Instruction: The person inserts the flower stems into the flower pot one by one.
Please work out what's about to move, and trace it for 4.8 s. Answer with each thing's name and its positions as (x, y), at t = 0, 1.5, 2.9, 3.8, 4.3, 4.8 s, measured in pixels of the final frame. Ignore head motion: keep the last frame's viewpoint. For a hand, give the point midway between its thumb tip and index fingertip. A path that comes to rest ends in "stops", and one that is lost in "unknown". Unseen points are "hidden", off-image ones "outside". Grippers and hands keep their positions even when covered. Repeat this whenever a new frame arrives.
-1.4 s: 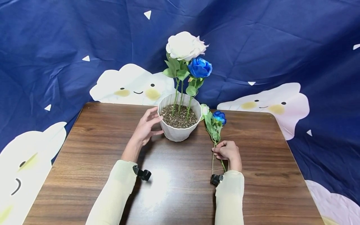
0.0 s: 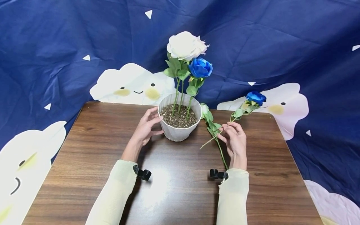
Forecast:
blue artificial rose: (236, 115) (251, 86) (193, 78) (187, 81) stops
right hand: (230, 126) (227, 97) (186, 101) (184, 103) (184, 102) (201, 105)

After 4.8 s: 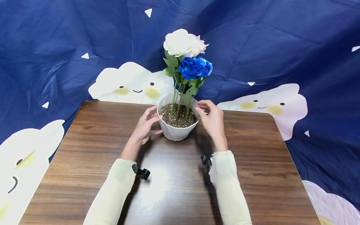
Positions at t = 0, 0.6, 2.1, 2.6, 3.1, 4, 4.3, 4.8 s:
pale green artificial rose: (214, 129) (214, 129) (213, 132) (215, 131) (220, 124) (243, 103) (246, 95) (248, 84)
right hand: (201, 105) (219, 113) (221, 144) (221, 144) (224, 138) (228, 118) (231, 111) (229, 99)

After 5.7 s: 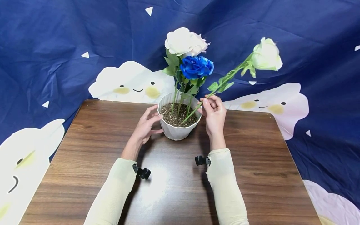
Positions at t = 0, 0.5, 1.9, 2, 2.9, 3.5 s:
pale green artificial rose: (228, 79) (209, 82) (200, 86) (198, 87) (194, 90) (195, 88)
right hand: (209, 98) (197, 106) (192, 108) stops

